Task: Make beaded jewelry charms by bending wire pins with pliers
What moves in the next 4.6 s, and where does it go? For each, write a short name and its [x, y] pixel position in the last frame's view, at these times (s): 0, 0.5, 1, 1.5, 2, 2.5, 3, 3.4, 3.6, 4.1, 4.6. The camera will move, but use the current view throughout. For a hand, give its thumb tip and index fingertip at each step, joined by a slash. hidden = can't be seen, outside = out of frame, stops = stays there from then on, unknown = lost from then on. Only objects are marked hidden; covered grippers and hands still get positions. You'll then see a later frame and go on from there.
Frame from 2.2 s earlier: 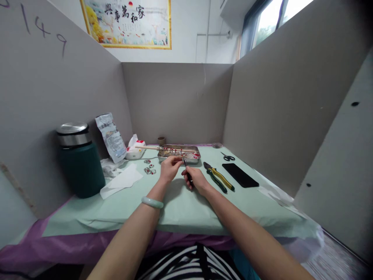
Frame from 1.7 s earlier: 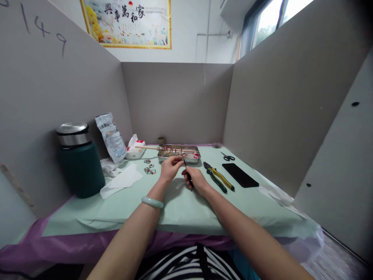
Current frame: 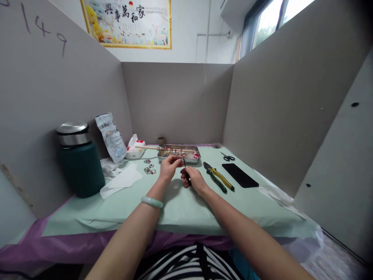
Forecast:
small black-handled pliers: [187, 173] [187, 168] [187, 171] [188, 171] [191, 161] stops
right hand: [185, 166]/[182, 173] [187, 167]/[184, 175] [186, 167]/[183, 174] [188, 169]/[183, 178] [184, 163]/[183, 162] [186, 164]/[187, 166] stops

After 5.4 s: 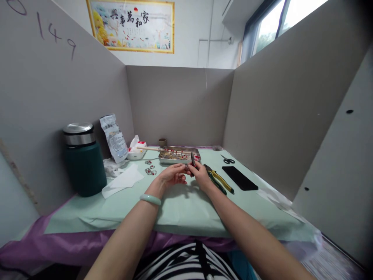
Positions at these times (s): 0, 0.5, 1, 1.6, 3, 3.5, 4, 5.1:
small black-handled pliers: [194, 163] [191, 165] [190, 167] [189, 167] [188, 168] [189, 168] [191, 166] [190, 169]
beaded wire pin charm: [186, 167] [184, 163] stops
left hand: [186, 167]/[189, 168] [184, 163]/[184, 164] [182, 161]/[183, 164] stops
right hand: [188, 165]/[188, 167] [188, 166]/[188, 171] [186, 168]/[188, 173] [186, 167]/[186, 175] [187, 170]/[190, 170] [187, 169]/[189, 170] [188, 166]/[188, 173] [186, 170]/[188, 173]

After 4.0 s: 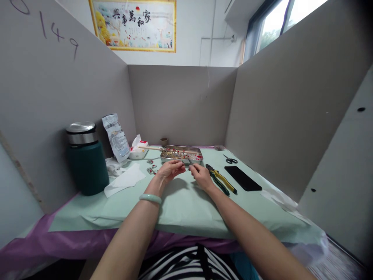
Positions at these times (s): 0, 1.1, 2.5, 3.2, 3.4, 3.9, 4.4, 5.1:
small black-handled pliers: [193, 166] [192, 169] [193, 172] [188, 172] stops
right hand: [190, 166]/[190, 172] [188, 169]/[190, 173] [190, 166]/[189, 175] [188, 167]/[183, 176] stops

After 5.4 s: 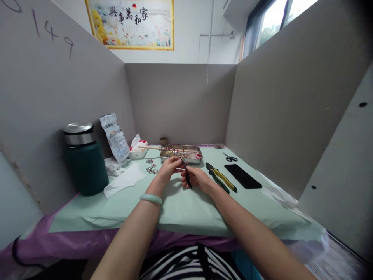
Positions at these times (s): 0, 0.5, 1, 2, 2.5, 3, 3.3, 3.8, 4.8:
beaded wire pin charm: [182, 160] [184, 160] [187, 160] [190, 161] [188, 159] [185, 161] [178, 159] [178, 159] [182, 160]
left hand: [183, 160]/[182, 161] [184, 161]/[185, 158] [187, 164]/[188, 157] [191, 163]/[191, 171] [188, 162]/[191, 159] [184, 159]/[187, 162] [179, 157]/[179, 159] [178, 156]/[180, 159] [183, 160]/[180, 160]
right hand: [187, 166]/[183, 175] [186, 166]/[183, 176] [186, 169]/[186, 174] [186, 169]/[188, 176] [185, 171]/[186, 177] [182, 177]/[184, 182] [184, 174]/[183, 179] [187, 172]/[187, 175] [186, 168]/[186, 178]

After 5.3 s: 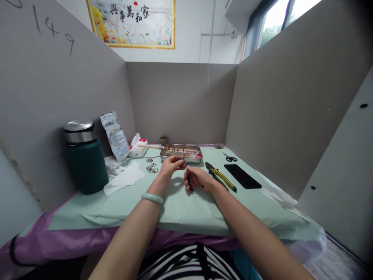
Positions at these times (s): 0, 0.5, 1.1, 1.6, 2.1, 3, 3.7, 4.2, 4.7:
left hand: [186, 161]/[183, 160] [187, 162]/[185, 160] [187, 162]/[185, 161] [187, 162]/[185, 160] [184, 162]/[184, 161] [180, 163]/[183, 163] [180, 160]/[180, 160] [185, 163]/[182, 163] [187, 169]/[185, 168]

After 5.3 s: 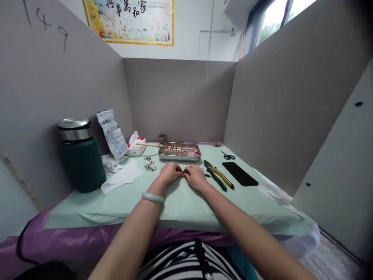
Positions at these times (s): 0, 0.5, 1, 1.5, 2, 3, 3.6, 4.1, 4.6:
yellow and green wire cutters: [217, 174] [215, 173] [194, 176] [193, 176] [193, 176] [195, 179] [199, 175] [212, 173] [217, 177]
beaded wire pin charm: [183, 173] [184, 172] [183, 172] [183, 172] [184, 172] [183, 173] [183, 173] [185, 169] [184, 163]
left hand: [183, 173]/[182, 173] [182, 174]/[183, 173] [182, 173]/[182, 173] [183, 172]/[181, 173] [183, 173]/[181, 173] [182, 173]/[182, 173] [182, 173]/[182, 173] [185, 169]/[185, 169] [186, 164]/[183, 163]
right hand: [185, 172]/[185, 172] [214, 176]/[216, 171] [195, 181]/[193, 175] [195, 184]/[194, 175] [194, 184]/[194, 174] [196, 185]/[195, 176] [200, 182]/[200, 174] [205, 177]/[209, 174] [195, 177]/[195, 177]

